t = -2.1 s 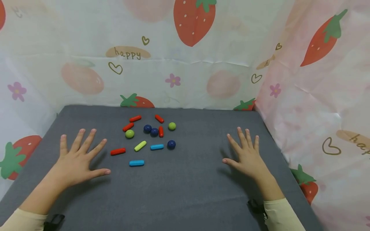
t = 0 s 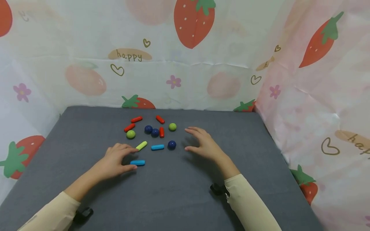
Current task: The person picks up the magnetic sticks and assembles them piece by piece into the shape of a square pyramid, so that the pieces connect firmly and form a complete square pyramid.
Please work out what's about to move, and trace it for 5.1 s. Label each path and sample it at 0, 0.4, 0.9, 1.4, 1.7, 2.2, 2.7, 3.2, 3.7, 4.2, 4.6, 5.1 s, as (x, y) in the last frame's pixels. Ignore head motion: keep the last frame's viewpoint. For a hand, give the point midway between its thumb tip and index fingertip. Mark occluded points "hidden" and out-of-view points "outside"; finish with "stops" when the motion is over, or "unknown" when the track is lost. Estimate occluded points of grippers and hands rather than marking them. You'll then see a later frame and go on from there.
light blue magnetic stick: (138, 163) (138, 163) (138, 163) (141, 161) (148, 158) (158, 154) (164, 151) (171, 149) (176, 147) (178, 148) stops
dark blue magnetic ball: (172, 145) (172, 145) (172, 145) (172, 145) (172, 145) (172, 145) (180, 143) (187, 149) stops
left hand: (139, 156) (141, 157) (141, 160) (144, 159) (149, 157) (159, 153) (164, 151) (171, 148) (176, 146) (178, 147) (177, 147) (169, 138)
right hand: (183, 138) (176, 138) (173, 139) (170, 141) (169, 142) (170, 143) (177, 141) (184, 145) stops

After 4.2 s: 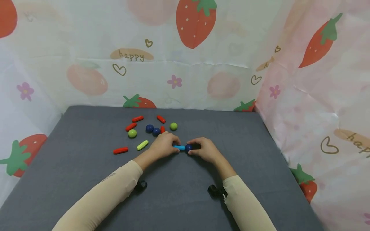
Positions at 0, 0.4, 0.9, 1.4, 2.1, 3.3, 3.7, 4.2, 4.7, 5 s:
dark blue magnetic ball: (156, 132) (156, 132) (156, 132) (156, 132) (156, 131) (169, 142) (173, 147) stops
left hand: (179, 146) (178, 146) (171, 138) (159, 129) (159, 131) (169, 140) (173, 145) stops

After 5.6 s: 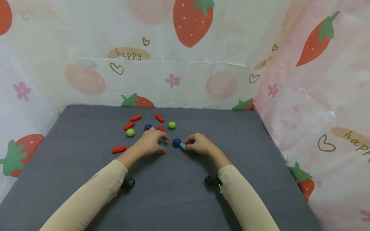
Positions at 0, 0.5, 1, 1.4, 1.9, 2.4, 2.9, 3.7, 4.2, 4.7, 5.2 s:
light blue magnetic stick: (184, 146) (188, 145) (190, 145) (191, 145) (190, 145) (190, 145) (190, 147) stops
dark blue magnetic ball: (176, 142) (183, 139) (183, 139) (186, 138) (186, 137) (187, 138) stops
light blue magnetic stick: (160, 144) (157, 145) (161, 144) (169, 141) (175, 138) (178, 138) (178, 139) stops
left hand: (167, 143) (157, 145) (159, 143) (167, 140) (173, 137) (175, 138) (175, 138) (177, 139) (174, 133) (172, 123) (173, 124)
right hand: (181, 144) (185, 142) (187, 142) (188, 142) (187, 142) (188, 143) (190, 136) (185, 135) stops

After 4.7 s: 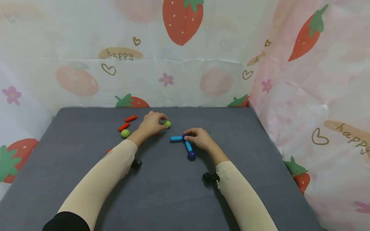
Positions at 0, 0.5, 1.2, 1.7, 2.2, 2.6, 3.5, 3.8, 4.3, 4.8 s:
light blue magnetic stick: (188, 146) (188, 146) (188, 146) (188, 146) (188, 146) (187, 147) (187, 149) (187, 150) (188, 151) (188, 154)
dark blue magnetic ball: (191, 156) (191, 156) (191, 156) (191, 156) (190, 155) (188, 157) (187, 160) (187, 160) (186, 162) (183, 163)
lime green magnetic ball: (167, 124) (167, 125) (164, 124) (164, 135) (166, 142) (166, 141) (167, 141) (167, 141) (169, 139) (174, 139)
left hand: (167, 123) (168, 123) (165, 123) (165, 134) (167, 140) (168, 139) (168, 139) (168, 139) (168, 137) (152, 132)
right hand: (182, 134) (182, 134) (182, 134) (182, 134) (182, 134) (182, 135) (174, 137) (174, 139) (176, 139) (180, 140)

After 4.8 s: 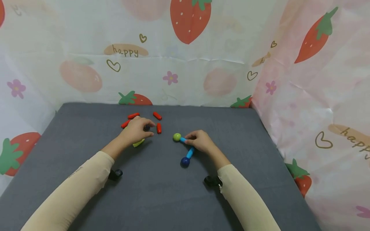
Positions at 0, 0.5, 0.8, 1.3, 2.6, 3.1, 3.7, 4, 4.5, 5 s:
light blue magnetic stick: (185, 141) (189, 142) (192, 142) (193, 143) (194, 145) stops
lime green magnetic ball: (177, 137) (183, 137) (187, 136) (188, 136) stops
yellow-green magnetic stick: (138, 142) (138, 142) (138, 142) (138, 142) (138, 142) (140, 141) (152, 136) (165, 136) (176, 139) (181, 139)
left hand: (155, 129) (144, 127) (145, 126) (147, 125) (144, 135) (141, 142) (155, 136) (166, 136) (177, 138) (181, 139)
right hand: (183, 139) (187, 140) (189, 140) (191, 140) (185, 133) stops

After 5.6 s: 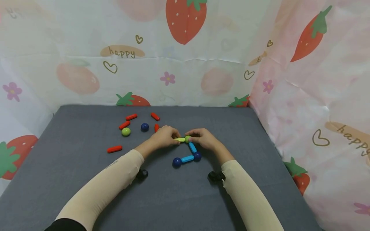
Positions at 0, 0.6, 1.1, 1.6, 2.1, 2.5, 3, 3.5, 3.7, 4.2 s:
dark blue magnetic ball: (145, 127) (145, 127) (145, 127) (145, 127) (145, 127) (145, 127) (145, 127) (145, 126) (149, 126) (164, 132)
left hand: (179, 139) (179, 139) (166, 132) (148, 127) (146, 123) (147, 124) (147, 126) (149, 125) (152, 126) (166, 131)

